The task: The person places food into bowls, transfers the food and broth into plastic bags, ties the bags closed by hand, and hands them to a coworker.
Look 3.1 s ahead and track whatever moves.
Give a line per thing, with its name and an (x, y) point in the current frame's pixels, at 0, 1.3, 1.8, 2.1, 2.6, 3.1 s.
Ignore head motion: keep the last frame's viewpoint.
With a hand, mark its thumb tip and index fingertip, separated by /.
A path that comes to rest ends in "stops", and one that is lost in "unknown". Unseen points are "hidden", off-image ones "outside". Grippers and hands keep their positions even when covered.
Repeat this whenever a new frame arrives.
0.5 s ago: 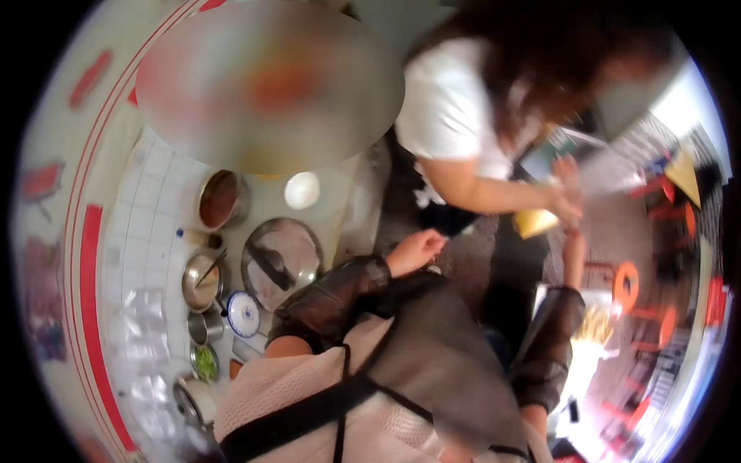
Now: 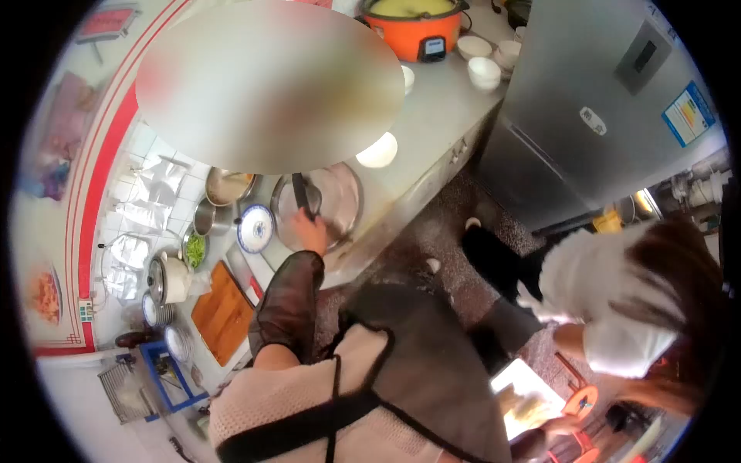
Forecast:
steel pot lid with black handle: (316, 206) (366, 126) outside outside outside outside
small white bowl: (376, 149) (474, 42) (485, 53) (483, 51) (472, 54) hidden
left hand: (320, 216)/(306, 207) (347, 135)/(343, 112) outside outside (386, 13)/(375, 11) (284, 222)/(278, 231)
right hand: (559, 384)/(561, 382) (466, 66)/(472, 53) (489, 80)/(480, 73) (486, 79)/(478, 73) (472, 72)/(469, 61) (388, 133)/(378, 127)

